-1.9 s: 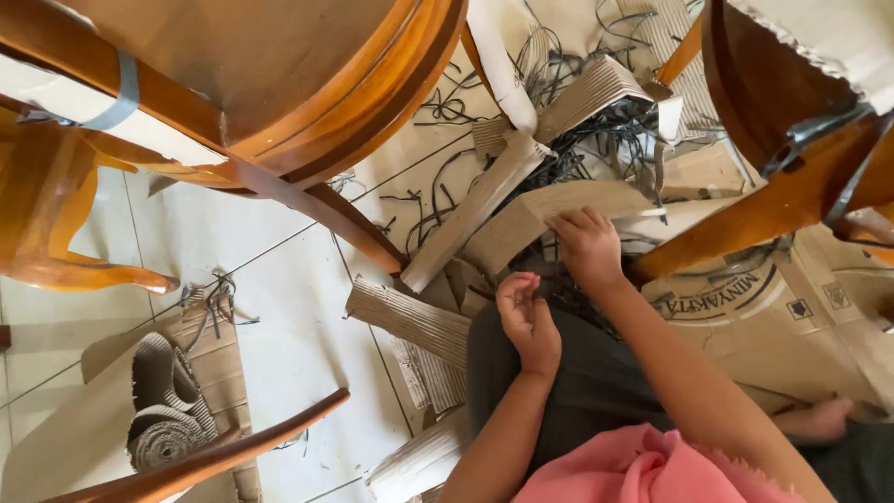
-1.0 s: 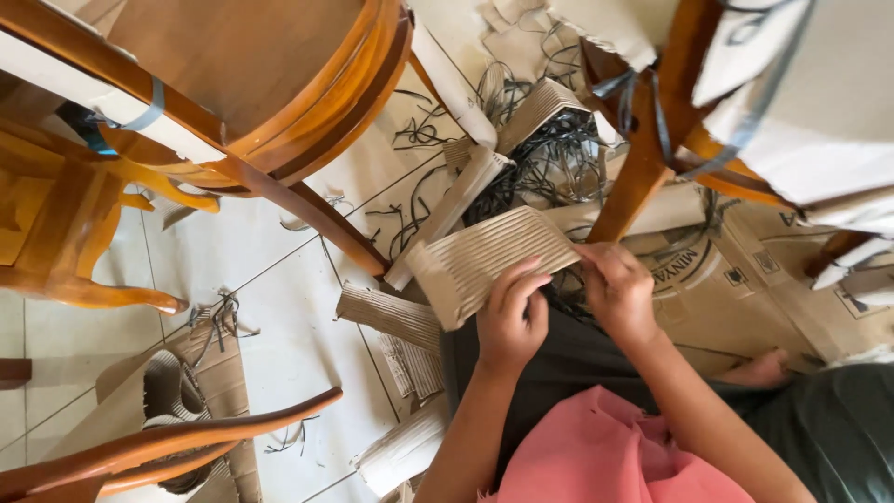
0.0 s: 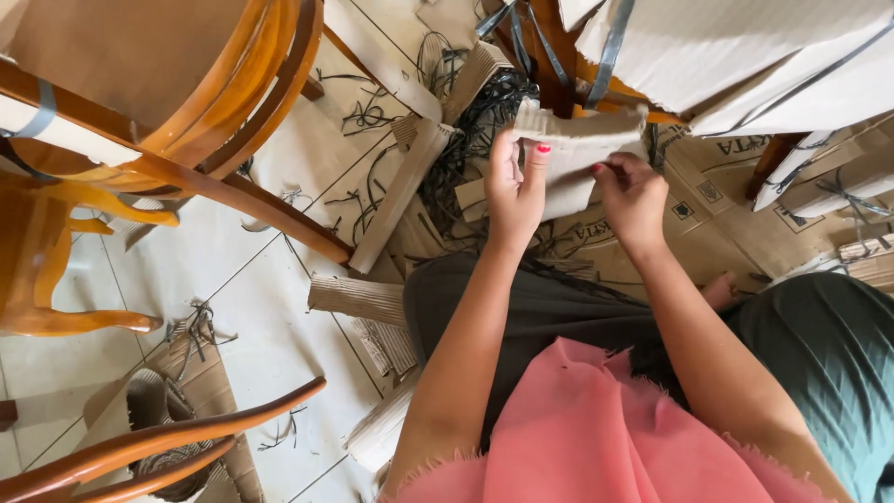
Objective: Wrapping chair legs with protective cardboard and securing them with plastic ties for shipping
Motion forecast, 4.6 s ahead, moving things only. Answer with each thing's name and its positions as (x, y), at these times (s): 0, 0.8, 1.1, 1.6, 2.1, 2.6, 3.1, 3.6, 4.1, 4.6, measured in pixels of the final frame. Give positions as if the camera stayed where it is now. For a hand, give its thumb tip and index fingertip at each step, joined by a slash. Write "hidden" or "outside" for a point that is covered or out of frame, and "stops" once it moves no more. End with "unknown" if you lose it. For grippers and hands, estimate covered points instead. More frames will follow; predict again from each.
corrugated cardboard strip: (576, 154) (554, 160) (587, 161) (605, 105) (683, 143) (698, 154) (704, 154) (668, 156) stops
left hand: (541, 148)/(531, 134) (564, 151)/(537, 111) (590, 149)/(561, 119) (613, 105)/(584, 71) (688, 130)/(645, 108) (703, 141)/(693, 137) (688, 113)/(694, 110) (627, 128)/(588, 105) (561, 304)/(570, 299) (548, 293)/(561, 297)
right hand: (603, 168)/(604, 163) (522, 181)/(547, 143) (545, 174)/(576, 135) (577, 140)/(619, 101) (629, 157)/(679, 123) (621, 189)/(678, 153) (736, 135)/(783, 106) (674, 160)/(747, 133) (613, 238)/(636, 229) (547, 252)/(546, 246)

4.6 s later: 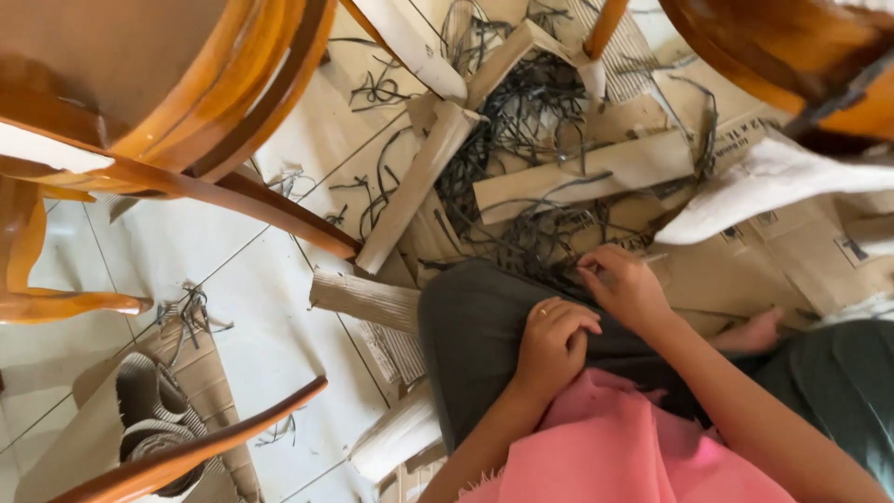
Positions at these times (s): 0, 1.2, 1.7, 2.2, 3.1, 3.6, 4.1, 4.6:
grey plastic tie: hidden (587, 275) (683, 301) (736, 292) (874, 219) (823, 164) (822, 165) (854, 161)
left hand: (584, 324)/(599, 333) (581, 285)/(586, 280) (673, 281)/(683, 271) (720, 274)/(729, 272) (705, 252)/(683, 234) (765, 184)/(725, 160) (749, 160)/(682, 104) (752, 170)/(716, 123)
right hand: (581, 272)/(582, 265) (590, 258)/(595, 267) (684, 317)/(686, 296) (801, 324)/(774, 318) outside (785, 198)/(831, 157) (788, 173)/(805, 162) (811, 161)/(831, 174)

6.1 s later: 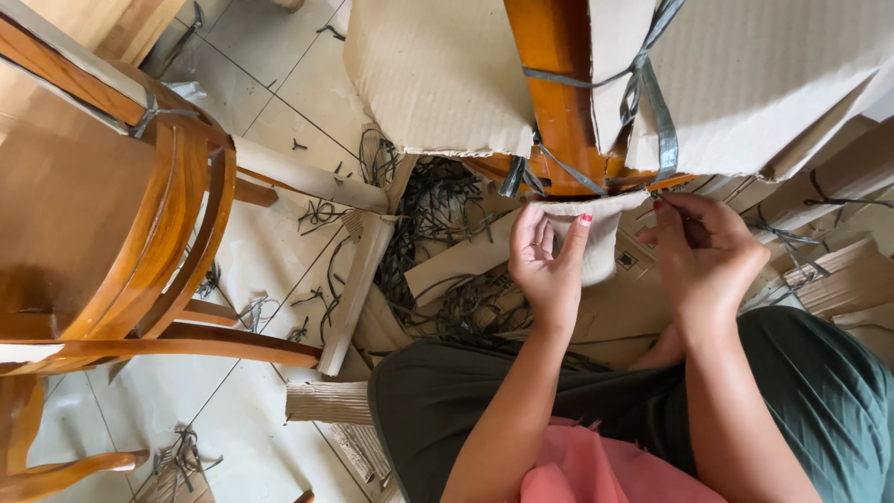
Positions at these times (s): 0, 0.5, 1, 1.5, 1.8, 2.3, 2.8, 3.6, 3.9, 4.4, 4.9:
corrugated cardboard strip: (594, 235) (580, 231) (572, 243) (562, 270) (575, 276) (598, 266) (645, 282) stops
grey plastic tie: (654, 197) (629, 239) (608, 275) (501, 223) (531, 252) (554, 262) (584, 224) (592, 229) (613, 223) (615, 228) (607, 236)
left hand: (581, 226)/(539, 206) (570, 222)/(531, 201) (551, 206)/(541, 182) (492, 220)/(510, 206) (541, 252)/(547, 242) (584, 240)/(598, 240) (578, 226)/(592, 220) (584, 222)/(614, 206) (583, 221)/(611, 207) (597, 220)/(627, 207) (604, 222)/(625, 232)
right hand: (672, 207)/(663, 202) (571, 216)/(604, 230) (537, 206)/(571, 165) (538, 204)/(590, 183) (560, 204)/(610, 235) (557, 207)/(602, 216) (618, 224)/(618, 231) (571, 241)/(571, 236) (604, 260)/(607, 258) (613, 283)/(613, 281) (624, 229)/(615, 215)

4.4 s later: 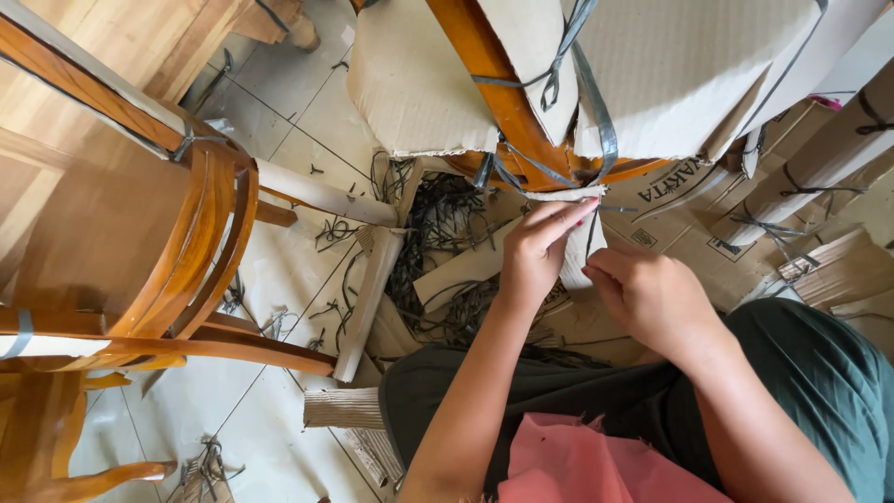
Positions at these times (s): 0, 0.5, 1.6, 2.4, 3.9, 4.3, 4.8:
grey plastic tie: (594, 221) (585, 228) (563, 223) (552, 240) (582, 198) (569, 199) (552, 216)
left hand: (577, 215)/(600, 200) (581, 215)/(600, 223) (547, 216)/(531, 199) (525, 247)/(530, 242) (593, 210)/(577, 207) (585, 206)/(587, 189) (528, 218)/(551, 219)
right hand: (597, 273)/(597, 272) (601, 221)/(591, 208) (577, 231)/(571, 234) (569, 240)/(578, 228) (586, 238)/(588, 239) (596, 221)/(592, 229) (594, 232)/(584, 236)

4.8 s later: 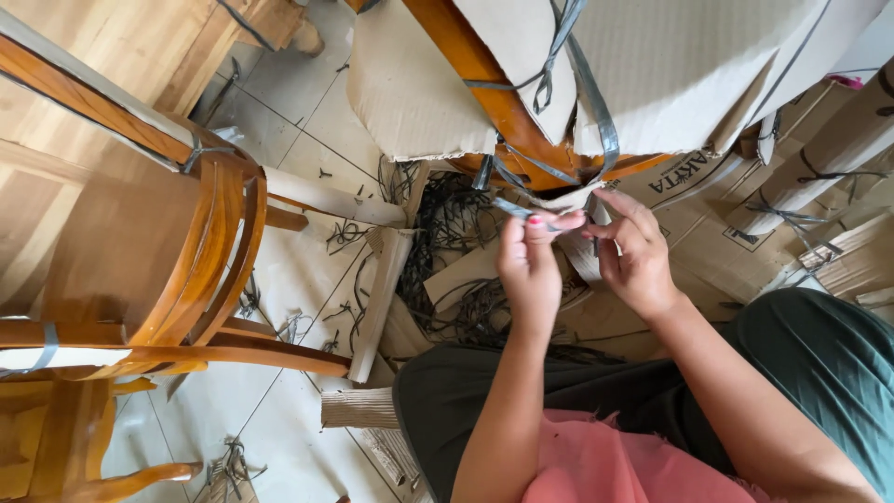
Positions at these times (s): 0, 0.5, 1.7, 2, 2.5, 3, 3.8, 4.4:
grey plastic tie: (559, 212) (566, 212) (571, 213) (562, 212) (576, 218) (582, 227) (569, 215) (570, 215)
left hand: (534, 216)/(557, 216) (495, 217)/(518, 233) (525, 206)/(541, 204) (534, 216)/(523, 204) (556, 214)/(565, 219) (564, 217)/(580, 211) (550, 219)/(553, 216) (577, 248)/(572, 207)
right hand: (602, 227)/(592, 232) (623, 186)/(623, 198) (606, 228)/(603, 228) (603, 212)/(597, 217) (601, 215)/(596, 219) (580, 225)/(577, 228) (581, 219)/(585, 213) (577, 221)/(574, 222)

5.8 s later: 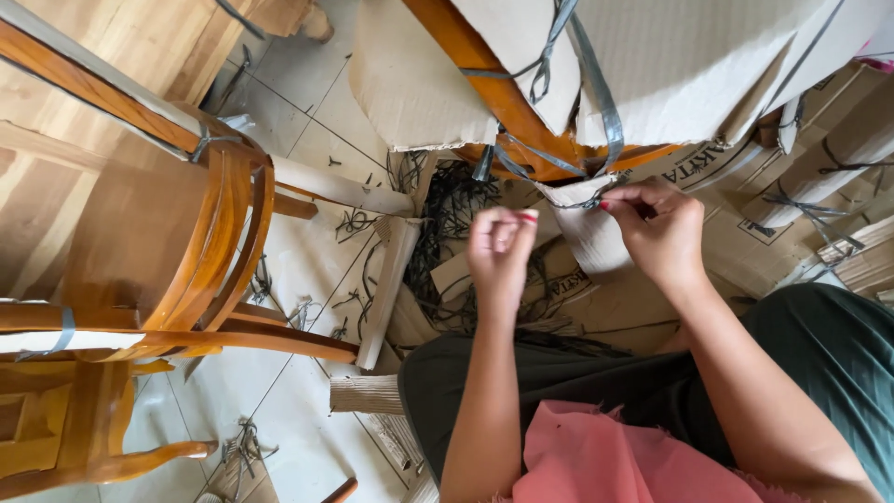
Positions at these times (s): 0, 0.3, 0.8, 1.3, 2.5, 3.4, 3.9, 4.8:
grey plastic tie: hidden hidden hidden hidden (559, 277) (524, 274) (594, 292) (662, 195)
left hand: (530, 222)/(515, 224) (589, 223)/(575, 208) (565, 221)/(570, 228) (515, 255)/(513, 243) (536, 347)/(538, 349) (554, 326)/(544, 292) (566, 296)/(582, 292) (575, 244)/(559, 225)
right hand: (608, 199)/(606, 194) (596, 209)/(593, 202) (602, 203)/(601, 201) (627, 262)/(650, 259) (578, 326)/(573, 307) (557, 294)/(553, 298) (643, 276)/(641, 287) (695, 207)/(687, 200)

